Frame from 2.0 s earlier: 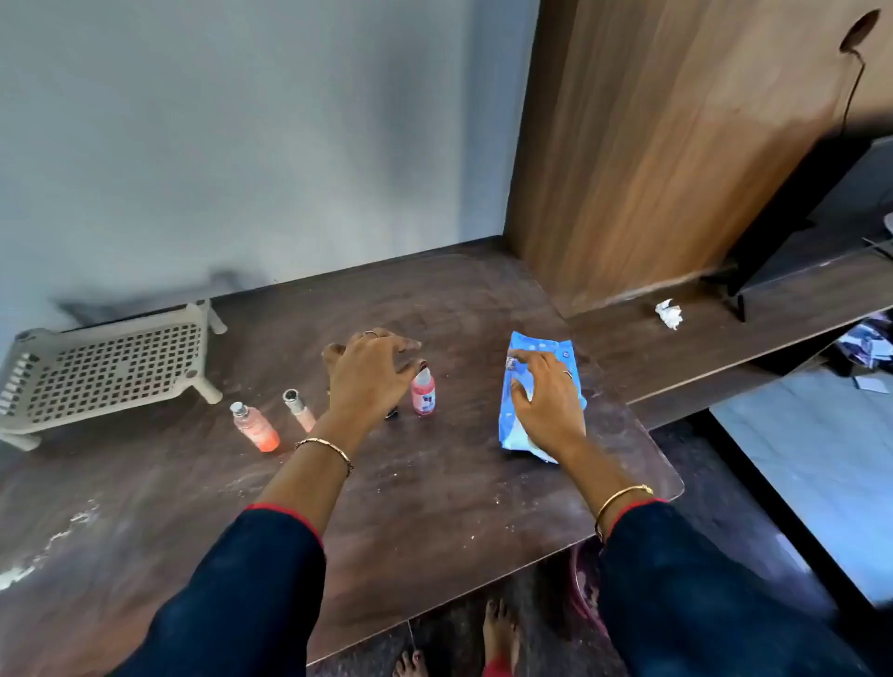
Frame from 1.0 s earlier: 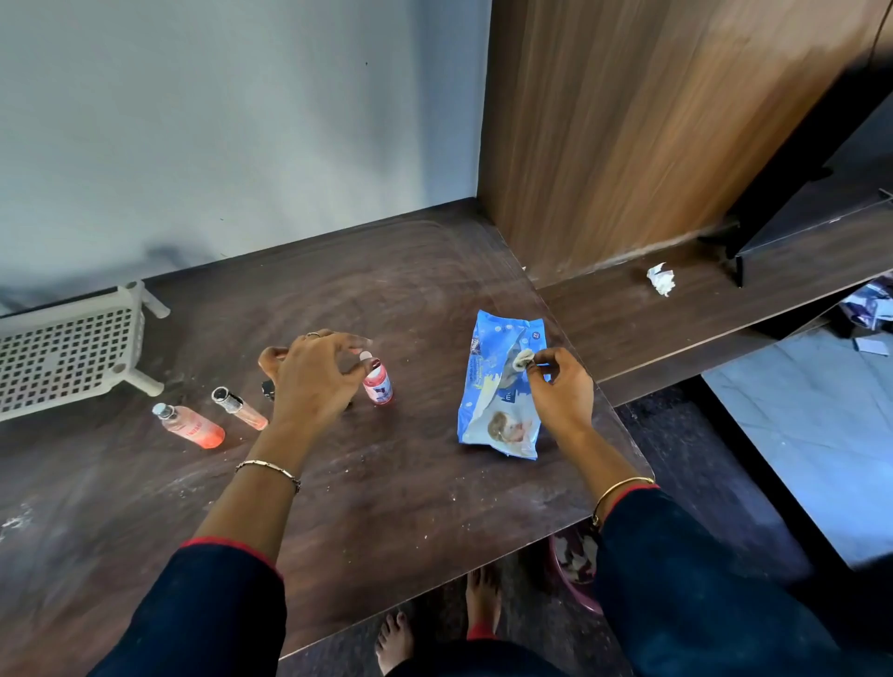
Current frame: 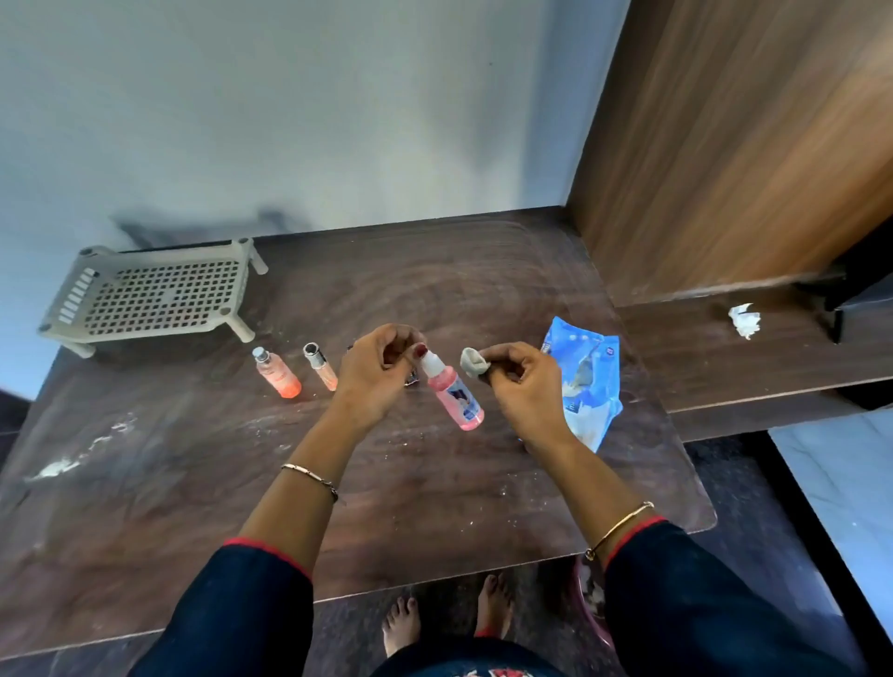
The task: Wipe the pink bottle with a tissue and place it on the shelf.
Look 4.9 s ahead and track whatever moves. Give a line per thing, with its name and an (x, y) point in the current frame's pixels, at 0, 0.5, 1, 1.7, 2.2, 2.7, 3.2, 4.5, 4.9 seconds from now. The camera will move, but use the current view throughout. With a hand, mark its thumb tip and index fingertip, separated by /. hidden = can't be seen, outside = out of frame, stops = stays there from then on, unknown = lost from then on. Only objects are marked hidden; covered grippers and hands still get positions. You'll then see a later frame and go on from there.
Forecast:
pink spray bottle with white cap: (453, 394) (418, 379) (380, 378) (328, 430) (347, 461) (356, 454) (355, 443) (358, 456) (349, 434)
crumpled white tissue: (474, 363) (417, 352) (349, 352) hidden hidden hidden (334, 513) hidden (340, 484)
left hand: (418, 350)/(422, 344) (382, 320)/(382, 320) (327, 304)/(330, 308) (289, 353)/(284, 360) (316, 399)/(303, 417) (336, 411)/(329, 413) (354, 422)/(341, 429) (366, 425)/(356, 439) (361, 406)/(354, 398)
right hand: (493, 372)/(475, 360) (437, 351)/(422, 339) (368, 371)/(346, 338) (307, 455)/(284, 421) (320, 474)/(307, 452) (341, 486)/(318, 471) (363, 520)/(341, 510) (362, 478)/(357, 459) (357, 486)/(342, 479)

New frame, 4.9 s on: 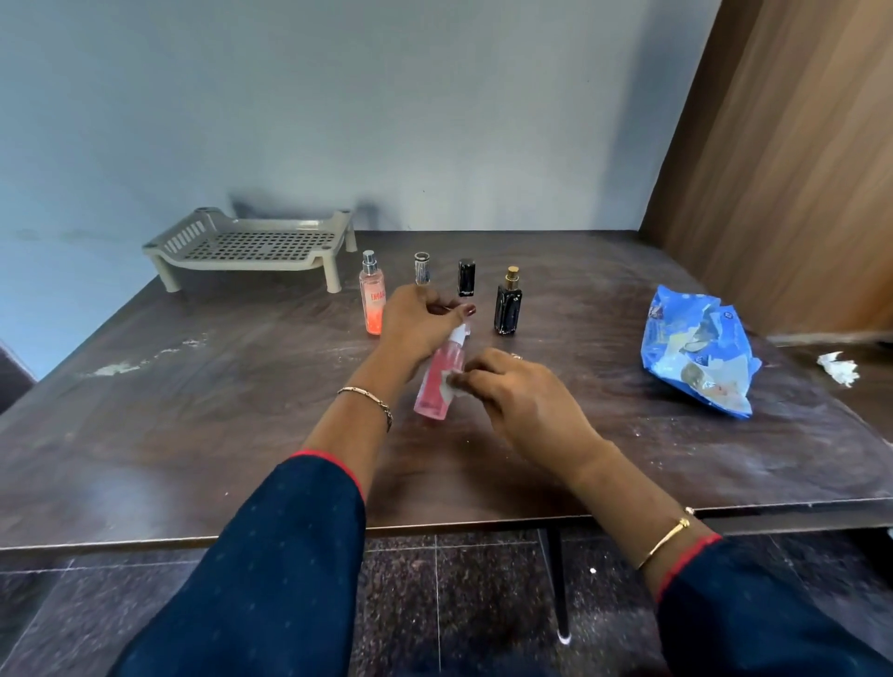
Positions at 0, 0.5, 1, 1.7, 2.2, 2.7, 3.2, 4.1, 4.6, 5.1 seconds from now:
pink spray bottle with white cap: (440, 377) (450, 366) (451, 372) (441, 369) (423, 364) (451, 378) (440, 368) (425, 387) (431, 396) (424, 386)
crumpled white tissue: (448, 385) (442, 358) (441, 355) (439, 386) (432, 369) (445, 339) (439, 417) (426, 365) (432, 364) (453, 420)
left hand: (476, 309)/(464, 308) (458, 294)/(455, 291) (451, 312)/(450, 299) (457, 317)/(449, 304) (427, 310)/(429, 294) (446, 315)/(454, 306) (444, 318)/(445, 305) (418, 327)/(423, 309) (432, 340)/(434, 318) (426, 336)/(423, 311)
right hand: (468, 388)/(450, 381) (468, 381)/(446, 354) (462, 372)/(448, 359) (458, 405)/(450, 397) (441, 385)/(443, 385) (460, 355)/(446, 344) (449, 422)/(443, 417) (449, 379)/(431, 368) (451, 385)/(435, 374) (478, 431)/(464, 425)

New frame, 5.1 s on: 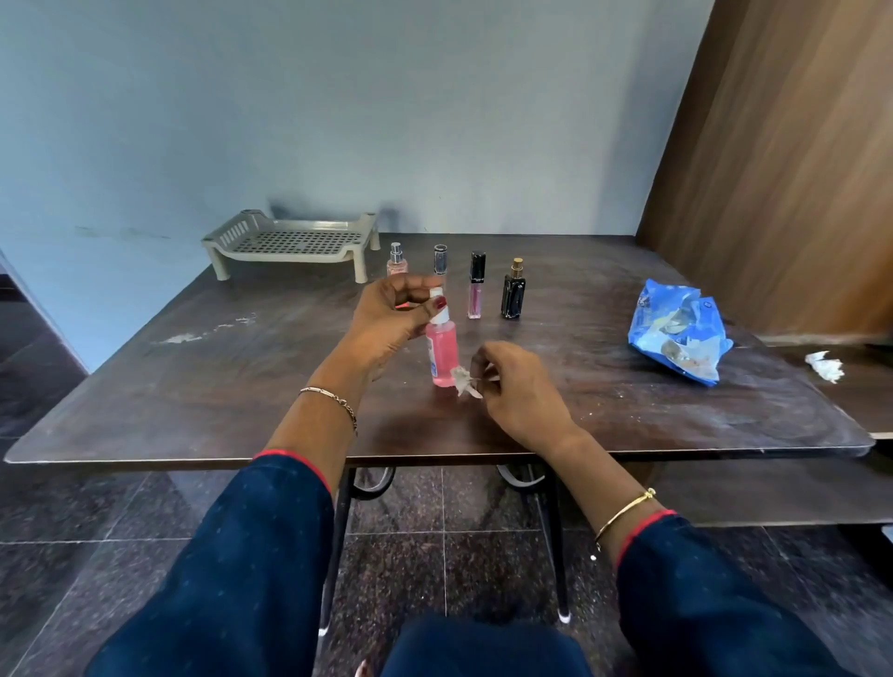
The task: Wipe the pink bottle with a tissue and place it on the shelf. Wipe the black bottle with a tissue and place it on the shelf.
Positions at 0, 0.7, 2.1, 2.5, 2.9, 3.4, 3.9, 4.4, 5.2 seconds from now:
pink spray bottle with white cap: (442, 345) (308, 229) (326, 226) stops
crumpled white tissue: (465, 381) (451, 396) (451, 396) (451, 396) (451, 396) (451, 396) (448, 395) (470, 335) (468, 337)
black bottle with gold top: (512, 292) (512, 292) (512, 292) (512, 292) (514, 291) (523, 295) (445, 332) (449, 340) (469, 342)
left hand: (445, 305)/(443, 286) (308, 184)/(297, 177) (449, 181)/(447, 180) (515, 239)/(517, 229) (516, 250)/(526, 251) (521, 257)/(527, 257) (446, 291)/(450, 286) (451, 304)/(456, 297) (472, 303)/(475, 292)
right hand: (486, 385)/(474, 378) (347, 309)/(338, 296) (399, 315)/(390, 315) (470, 349)/(465, 350) (490, 365)/(485, 360) (494, 364)/(490, 361) (450, 381)/(451, 367) (476, 339)/(470, 331) (484, 336)/(477, 339)

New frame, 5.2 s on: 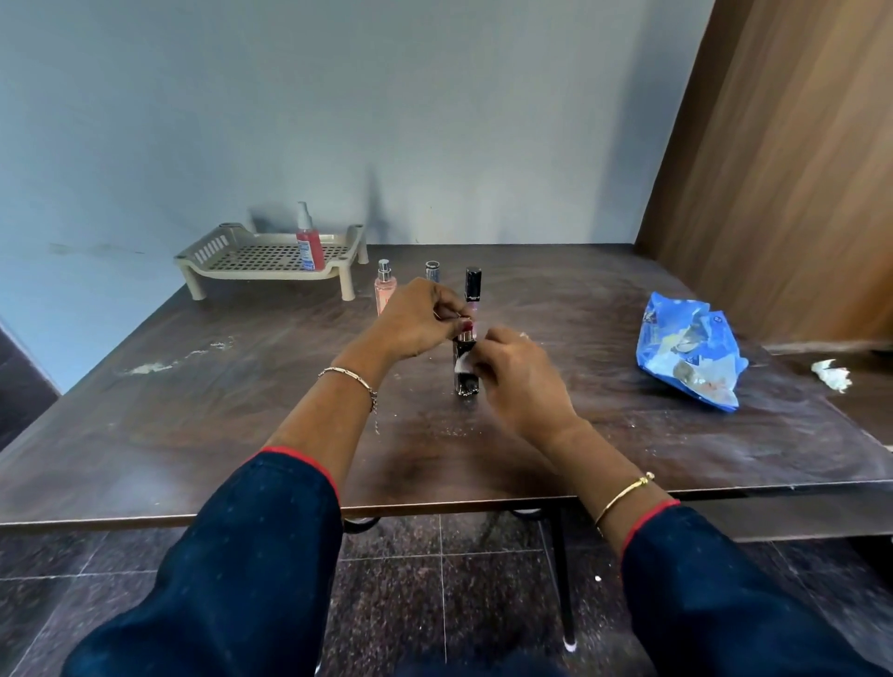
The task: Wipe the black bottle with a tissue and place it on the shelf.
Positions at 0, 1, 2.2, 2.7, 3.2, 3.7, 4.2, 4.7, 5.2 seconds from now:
crumpled white tissue: (465, 363) (465, 362) (479, 394) (482, 409) (502, 454) (489, 419) (488, 403) (495, 440) (494, 445)
black bottle with gold top: (466, 368) (467, 395) (482, 416) (483, 429) (479, 420) stops
left hand: (468, 327)/(471, 314) (463, 353)/(466, 346) (476, 374)/(475, 369) (498, 471)/(466, 349) (492, 461)/(459, 349) (493, 445)/(456, 343) stops
right hand: (482, 363)/(475, 367) (482, 367)/(471, 364) (493, 400)/(481, 396) (494, 409)/(476, 406) (511, 449)/(493, 450) (505, 416)/(486, 414) (504, 405)/(485, 402) (515, 433)/(493, 434) (511, 440)/(489, 436)

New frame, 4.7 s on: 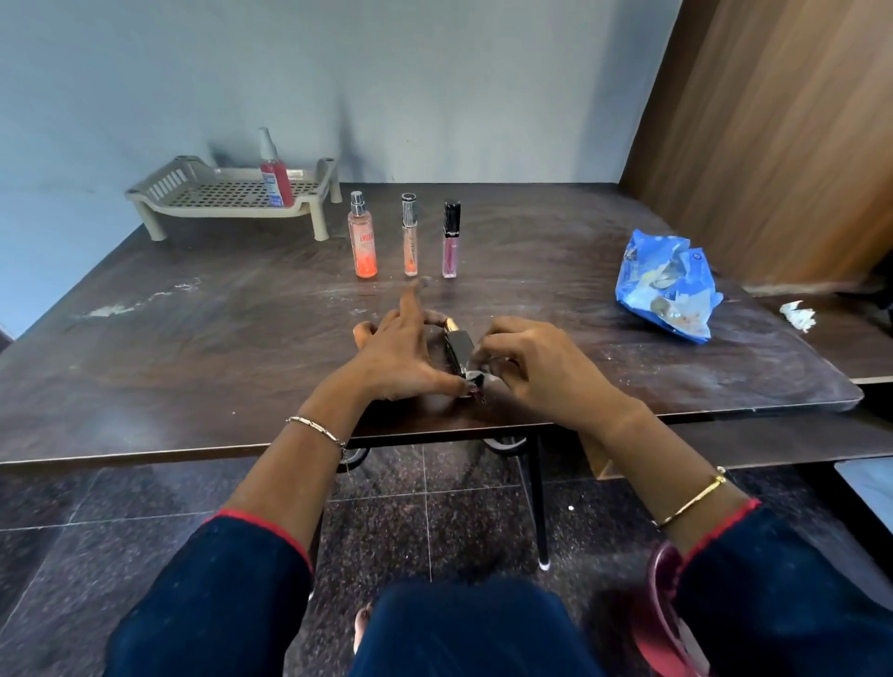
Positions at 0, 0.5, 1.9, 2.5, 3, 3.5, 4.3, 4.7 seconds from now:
crumpled white tissue: (474, 374) (474, 379) (513, 327) (520, 325) (526, 323) (493, 318) (472, 366) hidden
black bottle with gold top: (460, 350) (461, 350) (464, 352) (485, 352) (489, 348) (465, 355) stops
left hand: (471, 380)/(427, 273) (472, 380)/(428, 275) (484, 384)/(446, 267) (502, 380)/(463, 266) (515, 377)/(479, 271) (480, 384)/(445, 285) (473, 383)/(440, 288) (475, 384)/(443, 294)
right hand: (495, 365)/(472, 366) (490, 372)/(468, 369) (517, 320)/(508, 315) (494, 339)/(473, 337) (517, 314)/(525, 317) (496, 323)/(487, 316) (489, 362)/(475, 364) (478, 324)/(450, 328)

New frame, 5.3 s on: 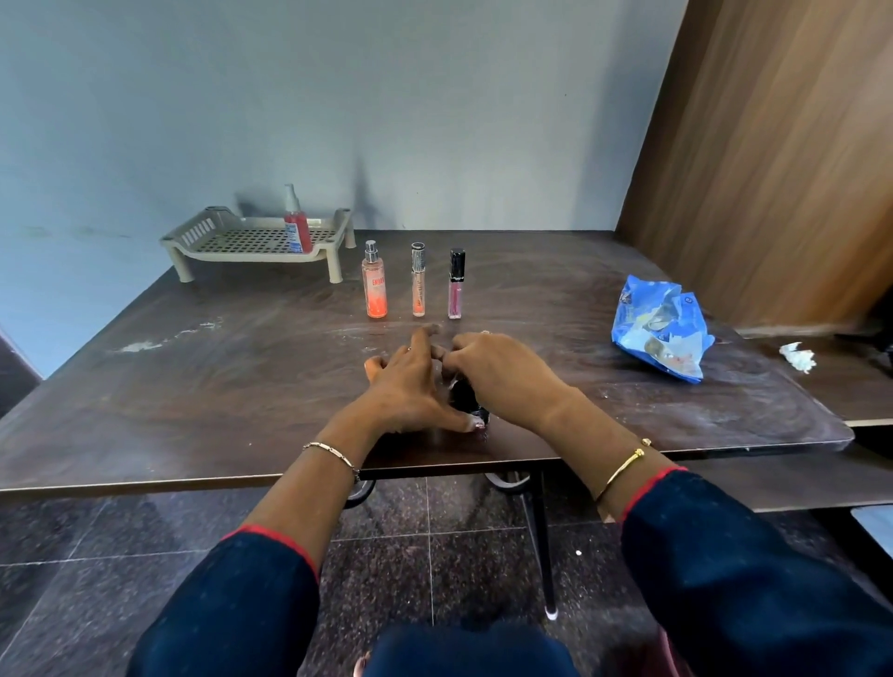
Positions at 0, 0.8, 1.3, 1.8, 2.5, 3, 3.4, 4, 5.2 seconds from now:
crumpled white tissue: hidden hidden hidden (477, 408) (465, 373) (516, 375) (512, 364) (463, 377) (474, 411)
left hand: (477, 418)/(439, 327) (477, 416)/(442, 328) (478, 417)/(444, 333) (478, 416)/(443, 335) (483, 416)/(443, 336) (489, 416)/(456, 326) (500, 419)/(470, 336) (478, 423)/(443, 331) (479, 422)/(448, 339)
right hand: (462, 369)/(440, 369) (486, 400)/(469, 406) (477, 372)/(453, 377) (496, 402)/(476, 409) (480, 370)/(460, 377) (530, 373)/(511, 372) (520, 363)/(508, 355) (484, 376)/(458, 377) (500, 422)/(482, 419)

